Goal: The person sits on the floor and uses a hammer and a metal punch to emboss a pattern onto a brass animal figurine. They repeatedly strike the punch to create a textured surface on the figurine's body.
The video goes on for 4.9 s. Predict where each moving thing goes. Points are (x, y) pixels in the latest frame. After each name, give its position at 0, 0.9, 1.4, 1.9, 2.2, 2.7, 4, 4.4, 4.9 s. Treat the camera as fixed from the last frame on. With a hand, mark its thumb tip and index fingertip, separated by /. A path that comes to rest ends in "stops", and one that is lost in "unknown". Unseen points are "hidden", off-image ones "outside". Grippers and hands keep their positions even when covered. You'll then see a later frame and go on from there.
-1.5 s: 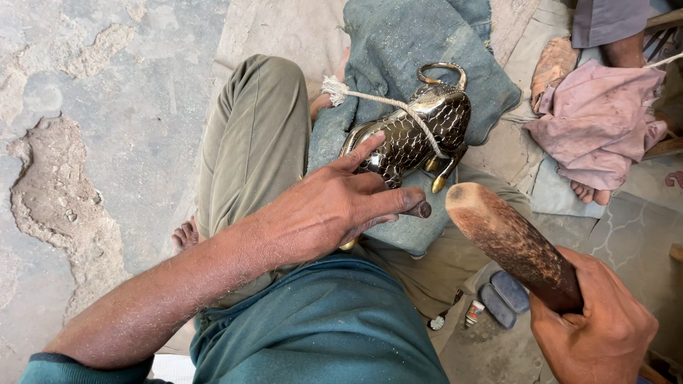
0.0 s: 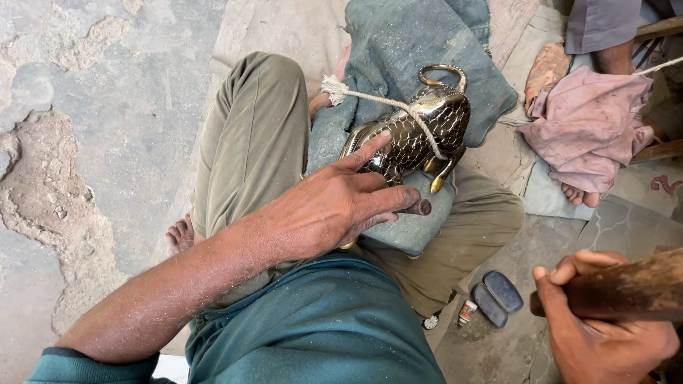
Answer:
wooden mallet stick: (624, 290) (573, 262) (571, 266) (578, 268) (541, 252) (520, 245) (641, 246) (535, 218) (581, 210)
metal punch: (413, 207) (416, 211) (413, 219) (408, 214) (377, 197) (428, 161) (469, 187) (465, 178) (459, 179)
left hand: (389, 219)/(419, 200) (391, 220)/(418, 205) (391, 224)/(419, 213) (396, 225)/(413, 208) (381, 221)/(389, 200) (431, 187)/(444, 154) (444, 206)/(478, 173) (452, 203)/(474, 173) (445, 203)/(463, 173)
right hand: (539, 268)/(563, 265) (541, 290)/(569, 280) (537, 279)/(552, 266) (510, 273)/(531, 259) (468, 273)/(492, 250) (453, 265)/(476, 245) (565, 253)/(592, 238) (571, 264)/(600, 227) (564, 247)/(602, 218)

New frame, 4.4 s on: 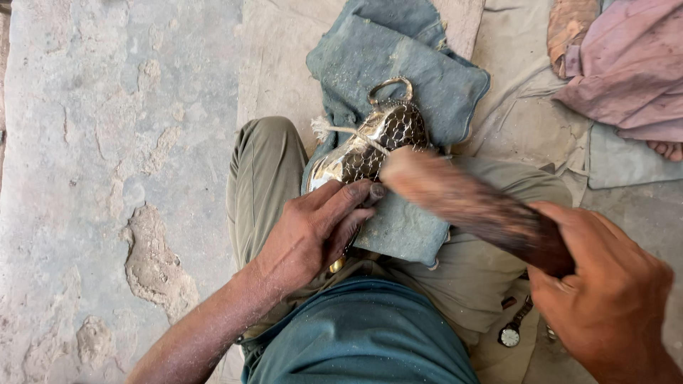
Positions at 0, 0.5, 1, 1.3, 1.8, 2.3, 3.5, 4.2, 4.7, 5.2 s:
wooden mallet stick: (482, 211) (520, 194) (514, 201) (479, 209) (504, 199) (562, 187) (510, 225) (541, 248) (525, 235) (535, 269)
metal punch: (371, 193) (366, 195) (360, 202) (358, 199) (355, 198) (357, 207) (210, 161) (379, 232) (376, 214) (369, 229)
left hand: (367, 219)/(376, 187) (361, 221)/(365, 190) (354, 226)/(360, 194) (350, 224)/(356, 190) (348, 226)/(353, 192) (347, 230)/(356, 201) (237, 175)/(226, 167) (364, 245)/(394, 227) (362, 234)/(388, 203) (356, 246)/(393, 223)
right hand: (540, 254)/(551, 207) (516, 238)/(543, 197) (528, 251)/(546, 211) (543, 262)/(537, 218) (518, 241)/(540, 205) (512, 244)/(528, 219) (479, 263)/(488, 238) (479, 299)/(538, 252) (473, 286)/(488, 268) (463, 302)/(478, 297)

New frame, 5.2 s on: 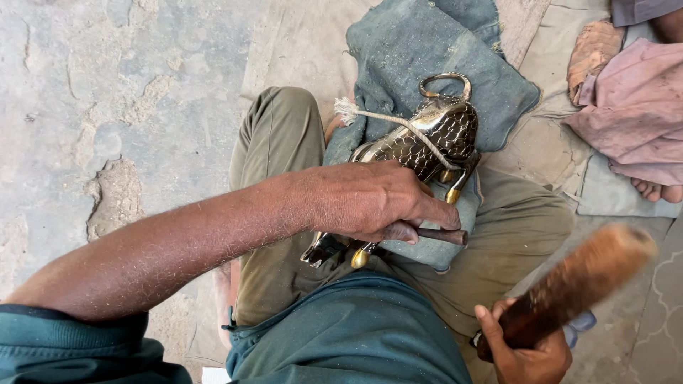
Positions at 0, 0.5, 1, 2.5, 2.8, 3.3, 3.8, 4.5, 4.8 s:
wooden mallet stick: (563, 290) (584, 337) hidden (616, 336) (513, 284) (640, 357) (625, 335) (614, 317) (604, 295)
metal punch: (435, 234) (435, 245) (429, 248) (412, 237) (407, 232) (393, 230) (401, 228) (422, 224) (420, 223)
left hand: (418, 249)/(464, 231) (418, 250)/(461, 244) (411, 256)/(463, 258) (392, 249)/(440, 241) (383, 244)/(410, 225) (369, 236)/(402, 225) (382, 237)/(425, 228) (399, 231)/(444, 219) (397, 235)/(449, 223)
right hand: (483, 312)/(500, 309) (481, 315)/(498, 323) (488, 297)/(506, 295) (491, 310)/(516, 317) (503, 318)/(523, 312) (512, 318)/(538, 303) (504, 301)/(535, 297) (504, 292)/(531, 293) (503, 291)/(526, 291)

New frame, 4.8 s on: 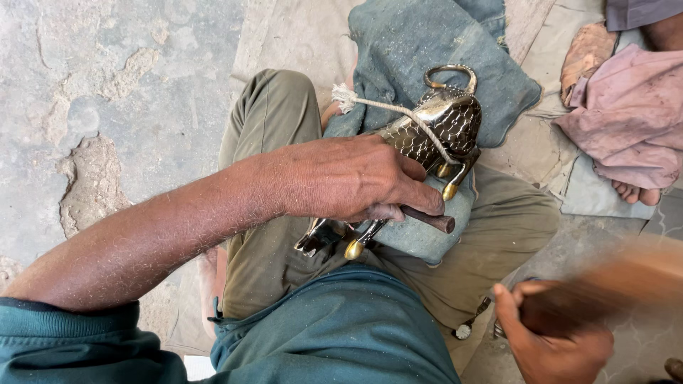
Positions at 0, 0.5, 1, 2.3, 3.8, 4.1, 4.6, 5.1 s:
wooden mallet stick: (598, 293) (596, 306) (510, 259) (562, 250) (578, 278) (503, 268) (498, 269) (525, 255)
metal punch: (427, 218) (430, 215) (432, 212) (431, 210) (441, 233) (434, 235) (431, 235) (368, 185)
left hand: (403, 229)/(457, 218) (406, 226)/(456, 207) (405, 220)/(451, 206) (411, 232)/(434, 204) (414, 246)/(451, 226) (411, 245)/(438, 220) (410, 244)/(434, 223) (375, 207)/(373, 196)
right hand: (499, 287)/(522, 287) (503, 282)/(522, 286) (493, 289)/(515, 286) (495, 299)/(519, 274) (548, 296)/(570, 283) (541, 312)/(566, 283) (545, 302)/(565, 287) (500, 310)/(529, 285)

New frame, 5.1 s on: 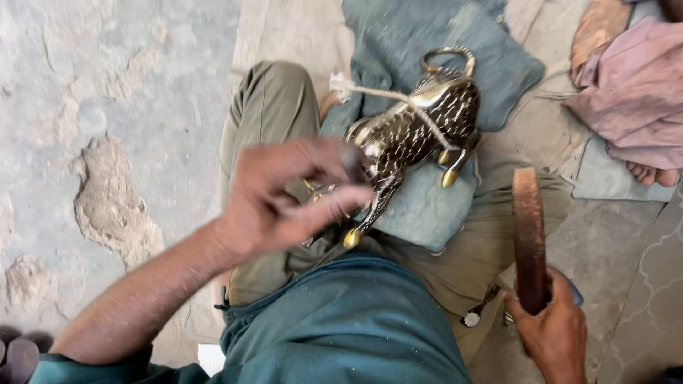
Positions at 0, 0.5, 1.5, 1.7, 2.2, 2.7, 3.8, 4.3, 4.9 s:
wooden mallet stick: (529, 240) (443, 281) (443, 281) (443, 281) (443, 281) (443, 281) (443, 281) (448, 287) (508, 246)
metal punch: (354, 171) (287, 168) (284, 182) hidden hidden hidden hidden (251, 162) (354, 113)
brass bull figurine: (401, 139) (401, 139) (350, 124) (362, 135) (400, 164) (415, 167) (393, 156) (382, 158) (382, 158)
white knotted rope: (403, 98) (403, 98) (353, 91) (372, 94) (388, 97) (422, 77) stops
left hand: (363, 192)/(360, 181) (315, 190)/(310, 155) (316, 209)/(306, 189) (337, 231)/(317, 199) (363, 266)/(352, 231) (388, 268)/(366, 239) (384, 254)/(350, 222) (248, 176)/(255, 152) (357, 159)/(356, 140)
right hand: (504, 295)/(534, 270) (478, 201)/(507, 169) (420, 144)/(459, 91) (443, 154)/(480, 111) (445, 162)/(475, 111) (467, 179)/(506, 123) (465, 169)/(503, 116) (425, 256)/(447, 219) (478, 270)/(488, 231)

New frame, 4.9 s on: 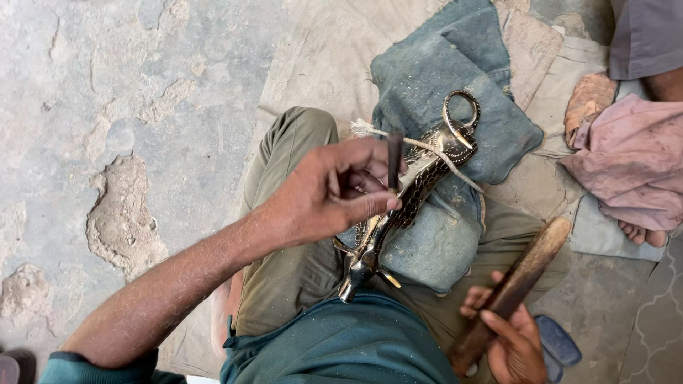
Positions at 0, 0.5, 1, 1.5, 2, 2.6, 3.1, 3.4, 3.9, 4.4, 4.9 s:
wooden mallet stick: (512, 293) (550, 272) (621, 188) (615, 192) (563, 198) (609, 197) (522, 277) (488, 278) (481, 274) (493, 273) (613, 223)
metal punch: (394, 165) (449, 143) (465, 136) (471, 144) (469, 142) (487, 163) (442, 119) (424, 138) (501, 166) (467, 144) (453, 128)
left hand: (393, 204)/(393, 187) (434, 177)/(458, 129) (441, 166)/(470, 123) (442, 170)/(469, 138) (444, 172)/(463, 139) (456, 191)/(485, 160) (428, 154)/(439, 130) (429, 170)/(430, 143) (483, 217)/(495, 174) (456, 177)/(471, 147) (441, 158)/(460, 120)
right hand: (485, 315)/(494, 277) (499, 298)/(528, 260) (552, 227)/(578, 203) (551, 220)/(569, 199) (559, 235)/(563, 198) (567, 230)/(594, 187) (492, 279)/(510, 254) (472, 278)/(478, 269) (462, 276)/(467, 264) (472, 283)/(480, 261) (570, 272)/(596, 225)

